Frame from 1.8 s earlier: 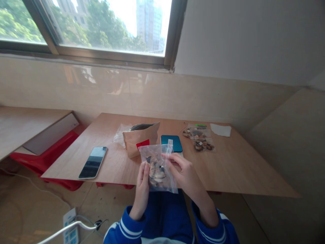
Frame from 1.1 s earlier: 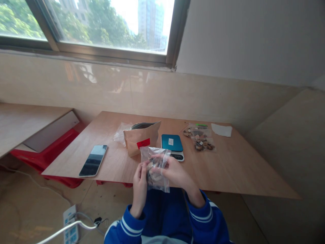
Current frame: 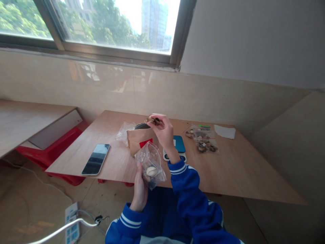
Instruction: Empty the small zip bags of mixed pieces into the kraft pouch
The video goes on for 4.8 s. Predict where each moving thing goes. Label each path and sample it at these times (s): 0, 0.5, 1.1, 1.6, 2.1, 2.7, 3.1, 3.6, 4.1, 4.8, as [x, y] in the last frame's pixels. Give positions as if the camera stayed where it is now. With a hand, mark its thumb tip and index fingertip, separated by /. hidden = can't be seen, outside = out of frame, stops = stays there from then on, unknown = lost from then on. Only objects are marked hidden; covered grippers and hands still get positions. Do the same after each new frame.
clear zip bag: [150, 166] [148, 166] [148, 160] [152, 161] [146, 163] [144, 161] [148, 161] [147, 161] [147, 160] [140, 154]
handful of dried pieces: hidden hidden hidden [159, 160] [148, 123] hidden hidden hidden hidden hidden
left hand: [141, 162]/[149, 158] [139, 161]/[147, 157] [142, 169]/[143, 156] [148, 167]/[148, 158] [141, 166]/[140, 161] [136, 167]/[140, 160] [142, 169]/[142, 157] [147, 167]/[145, 162] [141, 163]/[142, 160] [134, 164]/[134, 159]
right hand: [149, 123]/[150, 119] [143, 129]/[138, 130] [154, 157]/[149, 158] [155, 166]/[151, 159] [144, 126]/[149, 120] [157, 137]/[150, 138] [151, 162]/[149, 159] [147, 166]/[144, 160] [149, 160]/[147, 159] [155, 126]/[151, 124]

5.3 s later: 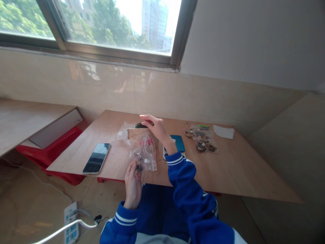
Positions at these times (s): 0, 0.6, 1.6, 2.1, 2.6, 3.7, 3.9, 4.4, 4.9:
clear zip bag: [143, 154] [151, 150] [139, 152] [151, 152] [141, 146] [124, 131] stops
clear zip bag: [206, 146] [206, 146] [206, 146] [206, 146] [206, 146] [206, 152] [203, 155] [170, 169] [165, 168]
left hand: [136, 162]/[137, 158] [142, 163]/[140, 154] [131, 163]/[127, 157] [138, 163]/[136, 156] [124, 157]/[124, 153] [122, 146]/[125, 141] [153, 163]/[156, 164] [182, 176]/[185, 180] [171, 171]/[171, 179]
right hand: [143, 123]/[139, 117] [153, 151]/[151, 151] [152, 118]/[149, 115] [163, 134]/[161, 136] [184, 131]/[174, 132] [212, 144]/[209, 144] [212, 151]/[207, 151] [184, 170]/[180, 172] [172, 172]/[171, 179]

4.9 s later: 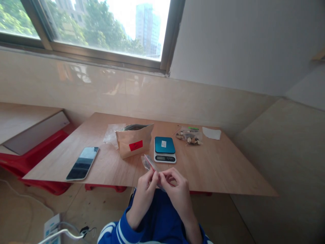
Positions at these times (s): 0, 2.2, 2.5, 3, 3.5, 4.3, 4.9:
clear zip bag: [153, 169] [141, 170] [138, 167] [134, 167] [135, 166] [137, 158] [135, 156]
handful of dried pieces: hidden [149, 166] [160, 147] [137, 126] hidden hidden hidden
left hand: [159, 172]/[159, 180] [131, 163]/[139, 160] [129, 165]/[135, 159] [124, 164]/[132, 158] [123, 167]/[132, 159] [139, 167]/[134, 159] [130, 165]/[130, 161]
right hand: [160, 173]/[159, 180] [146, 177]/[148, 166] [151, 151]/[160, 145] [134, 127]/[135, 128] [148, 138]/[140, 140] [141, 166]/[143, 158] [148, 126]/[150, 120]

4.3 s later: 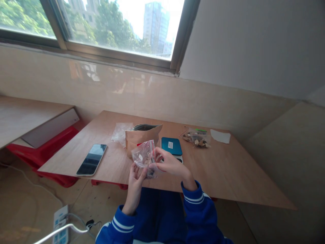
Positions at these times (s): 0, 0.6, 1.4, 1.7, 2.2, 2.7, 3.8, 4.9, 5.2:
clear zip bag: [145, 159] [143, 156] [141, 156] [142, 156] [144, 156] [150, 159] [146, 158] [135, 155] [141, 156]
left hand: [146, 168]/[141, 159] [138, 165]/[137, 161] [136, 165]/[136, 160] [136, 165]/[136, 160] [136, 169]/[138, 157] [141, 167]/[137, 157] [137, 166]/[133, 156] [127, 166]/[124, 159] [133, 167]/[130, 158]
right hand: [149, 167]/[151, 159] [157, 126]/[160, 121] [145, 127]/[141, 125] [148, 123]/[143, 123] [150, 151]/[148, 153] [149, 163]/[149, 161] [150, 159]/[147, 157] [152, 127]/[145, 125] [150, 141]/[148, 134]

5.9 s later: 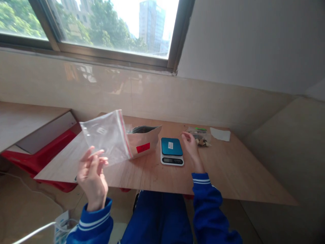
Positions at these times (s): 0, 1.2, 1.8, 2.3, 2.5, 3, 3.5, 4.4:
clear zip bag: [107, 138] [121, 135] stops
clear zip bag: [201, 138] [173, 173] [158, 159] [154, 168] [160, 171] [158, 173] [156, 166] [151, 169]
left hand: [100, 155]/[94, 148] [163, 171]/[162, 167] [162, 173]/[163, 165] [159, 170]/[160, 174] [156, 172]/[155, 179] [147, 174]/[156, 167] [148, 171]/[154, 166] [146, 169]/[147, 163]
right hand: [183, 135]/[182, 133] [186, 154]/[183, 151] [164, 165]/[161, 163] [160, 169]/[160, 173] [174, 161]/[175, 165] [176, 160]/[176, 160] [159, 170]/[157, 162] [153, 175]/[152, 162]

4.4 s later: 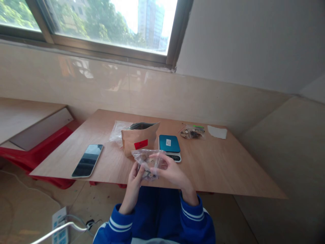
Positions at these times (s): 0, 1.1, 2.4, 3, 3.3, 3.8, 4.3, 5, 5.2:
clear zip bag: [149, 165] [132, 159] [144, 158] [140, 155] [141, 155] [137, 156] [135, 156] [141, 157] [141, 157]
handful of dried pieces: hidden hidden hidden [155, 152] [155, 147] [146, 122] [139, 127] hidden hidden
left hand: [144, 165]/[144, 160] [130, 162]/[132, 159] [142, 167]/[143, 159] [139, 164]/[139, 155] [138, 165]/[139, 156] [137, 167]/[137, 158] [135, 167]/[135, 158] [139, 168]/[138, 155] [138, 167]/[137, 156]
right hand: [150, 170]/[149, 158] [139, 128]/[140, 124] [145, 163]/[141, 151] [151, 158]/[153, 152] [154, 152]/[156, 147] [150, 123]/[152, 120] [142, 127]/[141, 130] [145, 160]/[141, 152] [146, 160]/[146, 156]

